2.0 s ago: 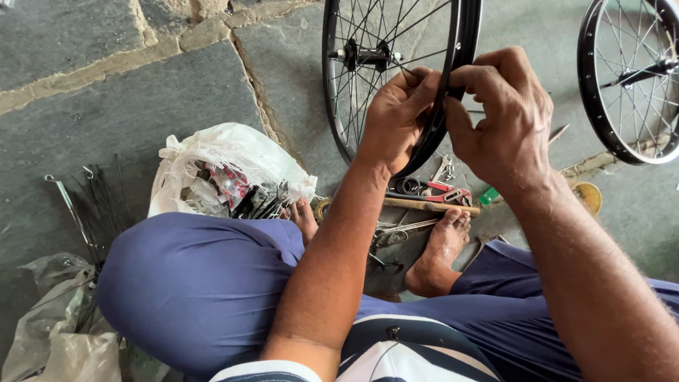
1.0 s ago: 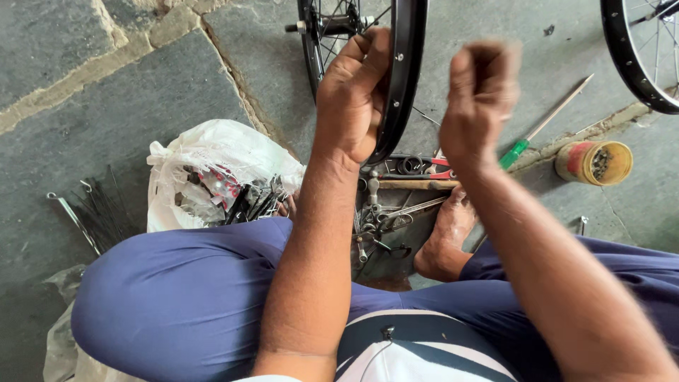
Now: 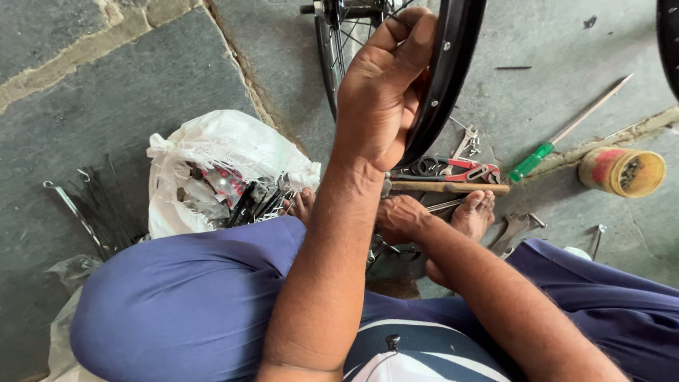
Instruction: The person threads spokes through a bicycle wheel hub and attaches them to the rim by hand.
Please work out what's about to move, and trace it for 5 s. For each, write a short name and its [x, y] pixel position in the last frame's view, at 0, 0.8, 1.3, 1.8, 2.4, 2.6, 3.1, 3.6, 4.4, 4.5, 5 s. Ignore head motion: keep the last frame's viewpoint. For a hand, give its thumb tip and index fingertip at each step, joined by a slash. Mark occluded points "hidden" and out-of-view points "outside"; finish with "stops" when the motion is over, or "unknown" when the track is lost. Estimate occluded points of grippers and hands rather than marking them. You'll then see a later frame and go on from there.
black spoked bicycle wheel: [399, 48] [392, 19] [390, 23] [375, 24] [373, 27] [360, 3] [355, 10] [339, 13] [350, 11] [356, 13] [362, 24]
left hand: [423, 29]/[436, 22] [411, 38]/[426, 27] [420, 44]/[429, 37] [403, 38]/[415, 30] [408, 51]/[417, 43] [402, 56]/[409, 43] [415, 37]/[419, 36] [352, 68]/[323, 59] [331, 29]/[359, 40] [359, 43]/[375, 71] [378, 66]/[363, 94]
right hand: [381, 222]/[376, 219] [339, 201]/[339, 188] [363, 169]/[366, 160] [388, 163]/[388, 153] [387, 169]/[384, 151] [384, 159]/[385, 149] [517, 63]/[513, 74] outside outside outside outside

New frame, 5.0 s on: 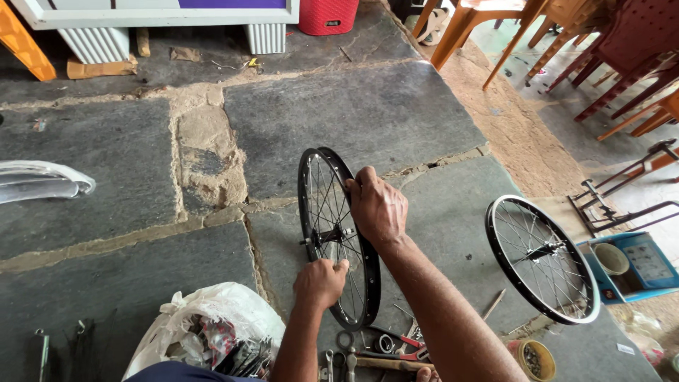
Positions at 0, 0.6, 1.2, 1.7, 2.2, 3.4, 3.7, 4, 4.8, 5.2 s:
left hand: [345, 261]/[334, 280] [361, 263]/[372, 264] [365, 250]/[368, 253] [360, 245]/[363, 249] [363, 247]/[364, 251] stops
right hand: [350, 179]/[363, 184] [376, 164]/[389, 168] [388, 245]/[394, 244] [385, 257]/[382, 252] [377, 261]/[377, 254] [376, 268]/[382, 264] [377, 264]/[381, 259] stops

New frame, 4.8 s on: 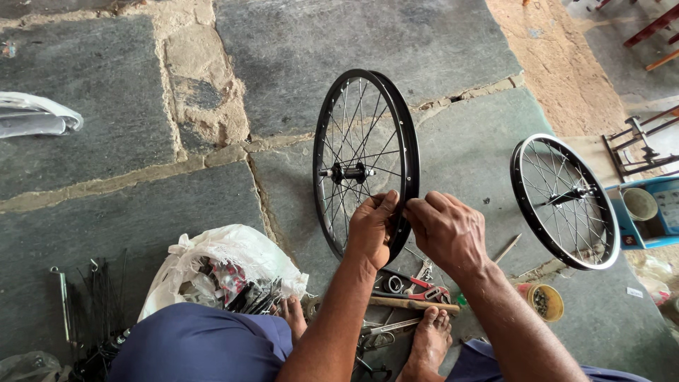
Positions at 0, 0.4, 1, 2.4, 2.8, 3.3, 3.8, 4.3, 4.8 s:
black spoked bicycle wheel: [365, 171] [366, 172] [366, 170] [362, 166] [362, 162] [371, 159] [363, 171] stops
left hand: [391, 194]/[392, 197] [392, 194]/[394, 198] [393, 198]/[395, 192] [387, 193]/[382, 182] [384, 193]/[377, 190] [391, 203]/[386, 200] [397, 194]/[394, 190] stops
right hand: [407, 214]/[412, 209] [406, 215]/[413, 204] [413, 209]/[412, 200] [434, 205]/[429, 197] [418, 183]/[418, 182] [434, 170]/[439, 169] [446, 201]/[441, 190] [410, 207]/[412, 199] [408, 211]/[408, 200]

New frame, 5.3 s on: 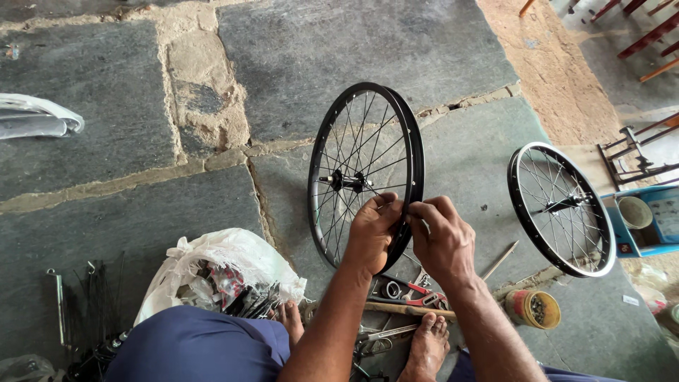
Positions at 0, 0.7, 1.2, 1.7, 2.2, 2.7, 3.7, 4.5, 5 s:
black spoked bicycle wheel: [364, 179] [361, 179] [362, 180] [366, 181] [365, 181] [366, 182] [368, 190] [375, 213] [373, 228]
left hand: [397, 204]/[394, 197] [394, 205]/[390, 196] [395, 203]/[392, 198] [398, 204]/[396, 199] [396, 208]/[394, 200] [400, 204]/[398, 201] [404, 216]/[400, 211] [425, 251]/[417, 243] [423, 276]/[409, 266]
right hand: [410, 214]/[413, 207] [407, 218]/[410, 207] [406, 217]/[411, 208] [409, 218]/[413, 210] [409, 218]/[414, 211] [411, 221]/[413, 210] [409, 287]/[409, 282] [464, 194]/[461, 191] [443, 228]/[449, 225]

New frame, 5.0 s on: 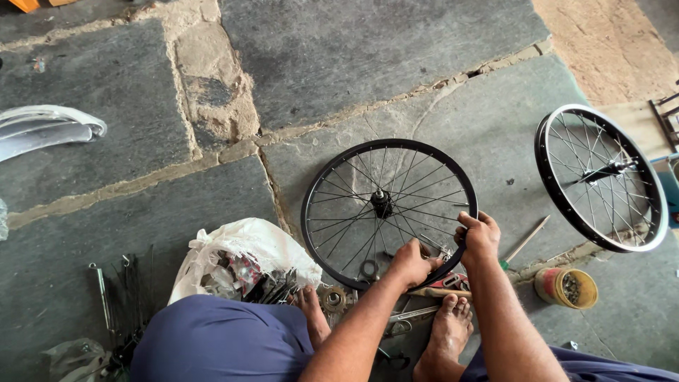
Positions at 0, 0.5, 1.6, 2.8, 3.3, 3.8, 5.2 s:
black spoked bicycle wheel: [388, 214] [390, 206] [608, 149] hidden hidden hidden hidden
left hand: [440, 264]/[426, 254] [437, 256]/[421, 246] [433, 210]/[428, 206] outside outside [175, 360]/[148, 362] [155, 236]/[112, 212]
right hand: [462, 213]/[469, 210] [462, 200]/[464, 205] [519, 158]/[516, 159] unknown

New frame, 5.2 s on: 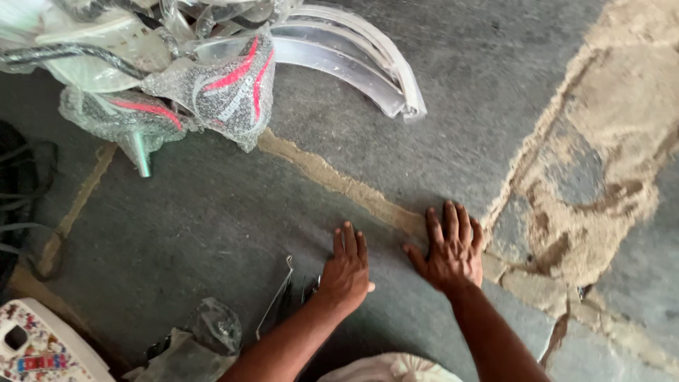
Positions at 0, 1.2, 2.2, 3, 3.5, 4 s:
bare black wheel rim: outside outside [508, 188] [466, 157] outside outside
plastic-wrapped white training wheel with colourful sticker: hidden hidden [532, 24] [454, 152] stops
left hand: [368, 284]/[356, 230] outside [512, 257]/[495, 258] [460, 182]/[468, 172] unknown
right hand: [405, 242]/[431, 204] [398, 247]/[429, 206] [430, 232]/[440, 211] outside outside outside

